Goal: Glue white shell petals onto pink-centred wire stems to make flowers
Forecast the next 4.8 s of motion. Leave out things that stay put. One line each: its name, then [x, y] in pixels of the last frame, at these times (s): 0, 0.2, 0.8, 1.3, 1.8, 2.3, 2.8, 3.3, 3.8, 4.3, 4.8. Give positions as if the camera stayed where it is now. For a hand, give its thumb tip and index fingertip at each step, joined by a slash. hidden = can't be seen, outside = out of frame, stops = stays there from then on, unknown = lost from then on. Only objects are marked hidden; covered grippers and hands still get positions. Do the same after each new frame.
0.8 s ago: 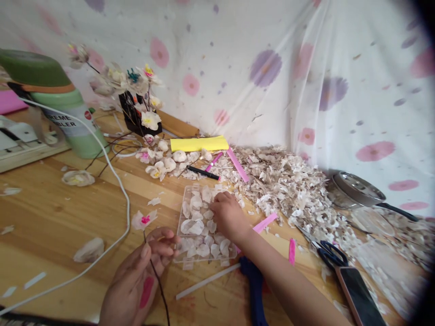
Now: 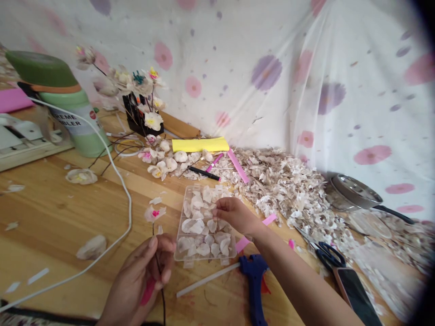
pink-centred flower on wire stem: [154, 215] [155, 215] [160, 215] [183, 226] [159, 230] [149, 225] [148, 226] [152, 229] [152, 226] [158, 198] [201, 219]
white shell petal: hidden hidden hidden hidden hidden hidden hidden hidden hidden [203, 215] [213, 252]
left hand: [164, 240]/[172, 247] [165, 240]/[170, 250] [169, 238]/[176, 237] [186, 251]/[194, 250] [157, 263]/[166, 261] [153, 252]/[157, 260] [154, 249]/[154, 256] [156, 250]/[156, 257] [153, 249]/[156, 254] [175, 224]/[172, 225] [208, 242]/[205, 260]
right hand: [213, 211]/[216, 220] [213, 215]/[223, 228] [219, 222]/[212, 223] [207, 248]/[199, 262] [229, 221]/[218, 222] [213, 209]/[215, 208] [203, 205]/[204, 200] [201, 202]/[203, 199] [194, 198]/[196, 195] [213, 210]/[209, 217] [231, 261]/[219, 259]

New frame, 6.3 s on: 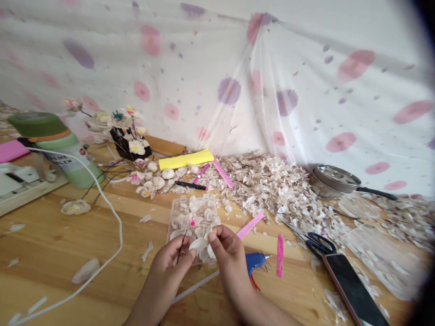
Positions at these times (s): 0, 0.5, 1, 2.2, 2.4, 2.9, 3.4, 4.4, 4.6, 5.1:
pink-centred flower on wire stem: [190, 223] [196, 224] [193, 225] [185, 227] [189, 232] [185, 237] [152, 217] [99, 192] [91, 198] [166, 197]
white shell petal: [199, 245] [200, 249] [196, 250] [202, 254] [202, 260] [200, 268] [176, 239] [135, 207] [131, 210] [178, 216]
left hand: [199, 245]/[196, 252] [202, 245]/[198, 263] [199, 247]/[195, 267] [197, 253]/[196, 256] [199, 259]/[198, 261] [200, 268]/[196, 264] [178, 247]/[173, 238] [138, 212]/[135, 209] [129, 216]/[127, 212] [178, 215]/[177, 219]
right hand: [209, 232]/[210, 241] [204, 237]/[207, 245] [233, 213]/[232, 225] [207, 257]/[205, 258] [209, 258]/[205, 258] [262, 268]/[260, 275] [274, 306]/[271, 321] [194, 252]/[187, 256] [206, 238]/[196, 243] [210, 216]/[205, 218]

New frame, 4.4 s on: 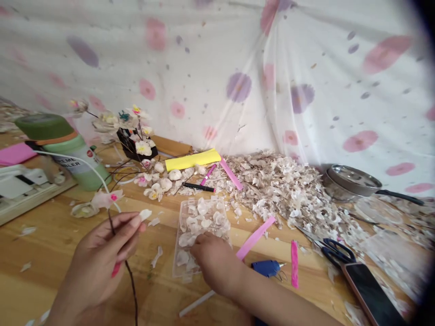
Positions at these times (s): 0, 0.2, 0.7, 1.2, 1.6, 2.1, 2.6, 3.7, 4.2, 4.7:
pink-centred flower on wire stem: [107, 200] [99, 207] [175, 203] [159, 207] [153, 218] [154, 219] [156, 221] [190, 244] [182, 243] hidden
white shell petal: [145, 215] [141, 218] [189, 223] hidden hidden hidden hidden hidden hidden hidden
white shell petal: hidden hidden hidden hidden hidden hidden hidden [203, 262] [212, 279] hidden
left hand: [147, 221]/[144, 217] [139, 226]/[136, 220] [189, 223]/[188, 226] [172, 227]/[175, 226] [163, 239]/[168, 235] [165, 241]/[170, 238] [168, 241]/[172, 240] [199, 266]/[200, 279] [205, 278]/[200, 269] unknown
right hand: [205, 259]/[197, 263] [217, 245]/[206, 250] [220, 220]/[215, 222] [201, 251]/[197, 259] [195, 259]/[194, 262] [199, 256]/[195, 260] [195, 260]/[193, 265] [207, 256]/[207, 264] [214, 293]/[219, 287] [282, 279]/[278, 269]

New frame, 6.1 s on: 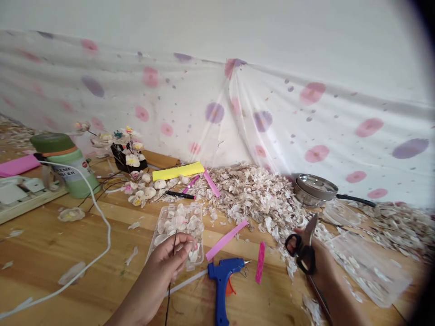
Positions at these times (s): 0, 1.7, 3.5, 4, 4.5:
pink-centred flower on wire stem: [178, 223] [176, 238] [197, 238] [198, 240] [187, 234]
dark-handled scissors: [304, 244] hidden hidden hidden [257, 290]
white shell petal: [192, 246] [196, 265] [192, 288] [190, 292] [195, 277]
left hand: [193, 240]/[193, 244] [195, 258]/[191, 244] [192, 292]/[195, 268] [192, 298]/[201, 258] [193, 270]/[194, 240]

